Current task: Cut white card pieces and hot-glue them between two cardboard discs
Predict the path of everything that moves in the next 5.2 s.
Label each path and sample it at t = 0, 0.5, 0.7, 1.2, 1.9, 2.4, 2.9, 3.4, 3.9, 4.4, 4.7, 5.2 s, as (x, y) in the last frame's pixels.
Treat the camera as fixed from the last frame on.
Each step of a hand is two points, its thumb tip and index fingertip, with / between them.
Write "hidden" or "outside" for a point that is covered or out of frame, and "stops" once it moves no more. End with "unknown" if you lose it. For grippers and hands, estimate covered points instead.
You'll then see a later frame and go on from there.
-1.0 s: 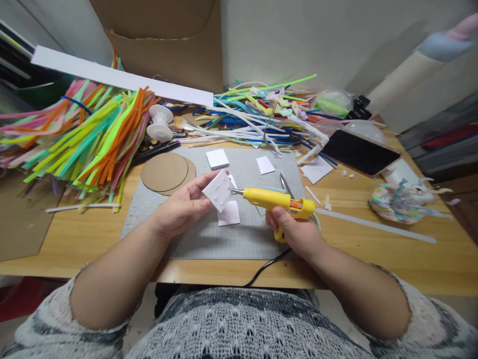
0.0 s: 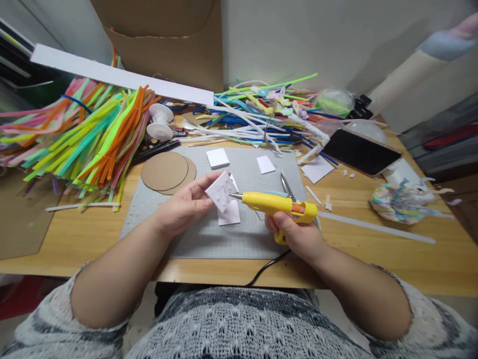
yellow hot glue gun: (279, 205) (277, 206) (283, 204) (276, 206) (274, 210) (289, 192) (285, 192) (283, 193) (283, 192) (282, 192) (280, 188) (265, 192)
white card square: (220, 191) (217, 187) (218, 188) (225, 197) (219, 188) (221, 196) (230, 208) (231, 208) (231, 208) (233, 210) (235, 208) (227, 204)
white card square: (229, 213) (229, 213) (229, 213) (229, 213) (229, 213) (229, 213) (229, 213) (229, 213) (229, 213) (240, 218) (246, 214) (237, 206)
left hand: (216, 202)/(227, 176) (212, 197)/(222, 170) (214, 198)/(223, 172) (222, 207)/(234, 182) (215, 199)/(223, 173) (224, 209)/(227, 185) (233, 221)/(235, 200) (232, 221)/(238, 201) (233, 223)/(237, 198) (237, 223)/(237, 202) (242, 222)/(246, 193) (228, 219)/(236, 190)
right hand: (273, 212)/(260, 211) (268, 213)/(259, 213) (279, 212)/(262, 217) (269, 210)/(270, 227) (264, 216)/(253, 214) (288, 193)/(273, 199) (283, 191)/(270, 200) (280, 192)/(269, 200) (280, 192)/(268, 199) (279, 193)/(268, 200) (273, 193)/(266, 193) (271, 188)/(259, 192)

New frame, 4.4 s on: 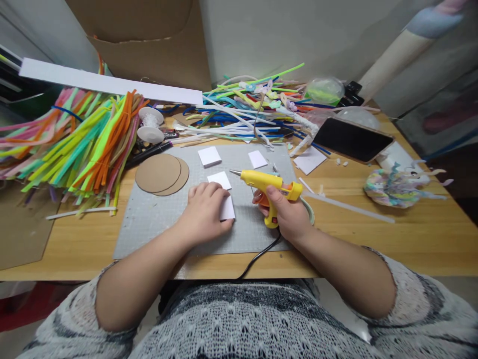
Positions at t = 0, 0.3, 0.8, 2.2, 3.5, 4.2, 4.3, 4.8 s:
yellow hot glue gun: (270, 185) (267, 181) (255, 187) (234, 188) stops
white card square: (226, 206) (226, 204) (218, 201) (212, 210) (217, 210) (219, 211) (219, 211) (214, 204)
white card square: (227, 213) (227, 207) (221, 201) (217, 209) (222, 210) (224, 211) (224, 211) (219, 204)
left hand: (231, 219)/(229, 198) (233, 217)/(236, 189) (220, 215)/(225, 187) (215, 228)/(220, 200) (219, 227)/(219, 202) (218, 225)/(221, 207) (219, 225)/(221, 207) (221, 218)/(219, 185)
right hand: (266, 186)/(257, 194) (261, 187)/(255, 187) (261, 182)/(249, 187) (218, 229)/(213, 199) (224, 225)/(214, 201) (224, 224)/(214, 206) (224, 224)/(214, 206) (220, 209)/(214, 195)

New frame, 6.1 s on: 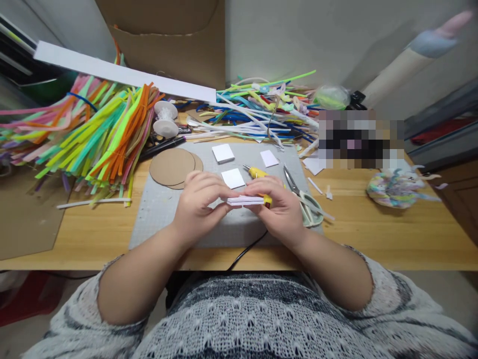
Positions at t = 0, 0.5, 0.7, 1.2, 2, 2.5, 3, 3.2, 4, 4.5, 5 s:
yellow hot glue gun: (262, 178) (262, 178) (262, 178) (262, 178) (262, 178) (262, 178) (262, 178) (262, 178) (262, 178) (262, 178) (285, 177)
white card square: (246, 199) (236, 193) (231, 197) (233, 203) (231, 203) (231, 203) (232, 203) (231, 203) (235, 202) (236, 202) (236, 209)
white card square: (246, 203) (236, 196) (231, 199) (233, 205) (231, 205) (231, 205) (232, 205) (231, 205) (235, 204) (236, 205) hidden
scissors with pale handles: (299, 195) (299, 195) (299, 195) (299, 195) (298, 196) (323, 174) (348, 190) stops
left hand: (235, 200)/(238, 198) (231, 198)/(235, 195) (230, 200)/(233, 198) (228, 207)/(226, 208) (228, 207)/(225, 209) (229, 208)/(225, 209) (228, 208)/(225, 209) (228, 207)/(225, 209) (230, 206)/(229, 207) (230, 206)/(228, 211) (233, 204)/(231, 202)
right hand: (246, 203)/(245, 199) (243, 203)/(245, 185) (243, 202)/(238, 200) (239, 207)/(237, 205) (308, 195)/(309, 195) (336, 176)/(336, 178) (364, 188)/(367, 189) (346, 180)/(345, 179) (249, 212)/(243, 199) (241, 208)/(236, 209) (277, 180)/(293, 199)

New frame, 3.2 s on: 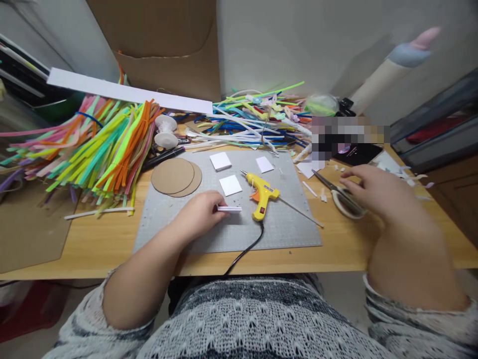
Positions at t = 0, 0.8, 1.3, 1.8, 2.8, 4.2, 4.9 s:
yellow hot glue gun: (264, 191) (264, 191) (264, 191) (276, 182) (290, 161) (279, 191) (283, 185)
white card square: (229, 208) (233, 208) (234, 207) (234, 214) (247, 213) stops
left hand: (226, 213)/(224, 215) (228, 212)/(227, 213) (228, 211)/(226, 216) (231, 209)/(229, 208) (245, 228)/(250, 202) (234, 187)/(245, 188) (227, 186)/(239, 181)
right hand: (338, 183)/(338, 182) (246, 217)/(240, 204) (239, 213)/(234, 214) (272, 185)/(288, 203) (281, 178)/(289, 186) (276, 197)/(265, 206) (280, 192)/(277, 206)

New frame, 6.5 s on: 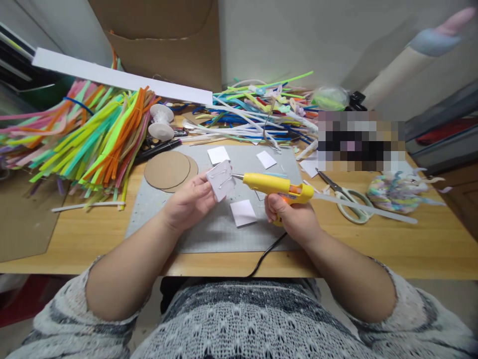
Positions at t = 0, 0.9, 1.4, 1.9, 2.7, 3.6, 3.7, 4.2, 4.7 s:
yellow hot glue gun: (279, 187) (277, 191) (275, 189) (273, 197) (279, 188) (282, 185) (281, 185) (278, 181) (282, 177)
white card square: (221, 179) (216, 176) (218, 176) (226, 185) (225, 184) (222, 182) (220, 178) (210, 172) (243, 206)
left hand: (215, 182)/(227, 169) (211, 180)/(220, 164) (213, 183)/(221, 165) (221, 189)/(231, 172) (222, 194)/(228, 172) (216, 188)/(226, 169) (213, 184)/(223, 166) (203, 178)/(213, 163) (249, 217)/(242, 198)
right hand: (267, 194)/(270, 205) (268, 199)/(270, 211) (263, 196)/(265, 201) (266, 207)/(261, 210) (266, 196)/(266, 199) (269, 194)/(267, 195) (268, 194)/(266, 195) (272, 185)/(266, 192) (283, 183)/(278, 177)

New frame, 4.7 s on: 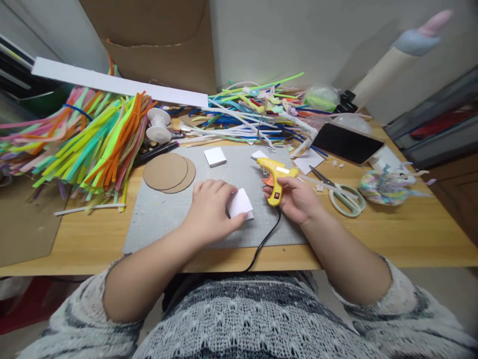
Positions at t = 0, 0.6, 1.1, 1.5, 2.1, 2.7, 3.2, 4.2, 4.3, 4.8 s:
yellow hot glue gun: (276, 175) (276, 175) (275, 175) (268, 178) (262, 176) stops
white card square: (246, 215) hidden hidden hidden (237, 197) (232, 197) (232, 196) stops
white card square: (239, 203) (246, 209) (245, 209) (246, 209) (234, 197) (229, 197) (230, 196) (231, 196) (233, 198) (235, 193)
left hand: (245, 214)/(238, 196) (249, 219)/(242, 205) (249, 221)/(243, 201) (248, 218)/(248, 188) (238, 212)/(239, 186) (230, 213)/(228, 183) (231, 212)/(232, 190) (232, 212)/(232, 194) (235, 211)/(232, 194) (231, 199)/(230, 196)
right hand: (277, 181)/(272, 175) (276, 181)/(271, 177) (275, 181)/(272, 177) (275, 176)/(265, 180) (243, 217)/(236, 185) (235, 214)/(230, 184) (236, 211)/(223, 188) (234, 212)/(221, 194) (233, 215)/(222, 192) (238, 201)/(235, 194)

